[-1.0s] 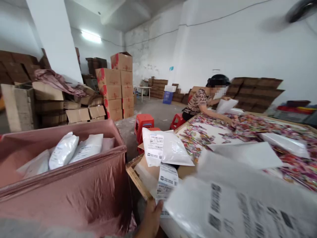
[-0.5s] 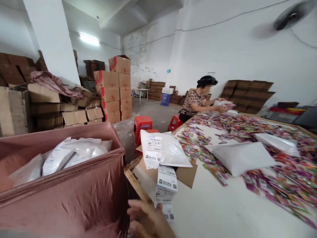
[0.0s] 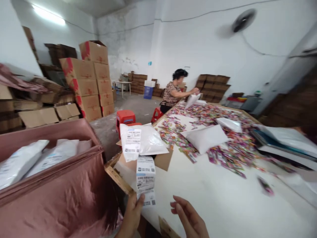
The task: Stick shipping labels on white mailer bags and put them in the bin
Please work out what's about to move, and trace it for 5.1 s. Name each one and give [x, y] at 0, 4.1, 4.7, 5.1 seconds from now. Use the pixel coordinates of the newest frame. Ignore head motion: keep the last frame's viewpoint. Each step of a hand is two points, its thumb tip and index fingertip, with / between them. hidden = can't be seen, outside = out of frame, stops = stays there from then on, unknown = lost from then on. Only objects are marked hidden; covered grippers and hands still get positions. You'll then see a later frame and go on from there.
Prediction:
white mailer bag: hidden [254, 235] [20, 144] [16, 161]
left hand: [145, 193]/[148, 189] [143, 189]/[142, 192] unknown

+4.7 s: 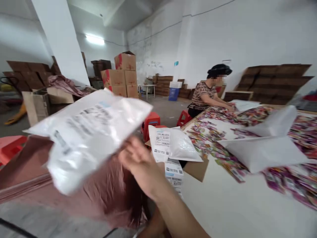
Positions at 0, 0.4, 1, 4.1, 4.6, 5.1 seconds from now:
white mailer bag: [89, 136] [61, 155] stops
white mailer bag: [275, 123] [275, 123] [275, 123] outside [107, 150] [84, 151]
strip of shipping labels: [173, 187] [177, 190] [182, 201] [164, 185] [170, 190] [177, 196]
right hand: [126, 161]/[126, 139] [177, 188]/[174, 180] [201, 219]/[195, 206] outside [127, 168]/[132, 149] [191, 196]/[194, 188]

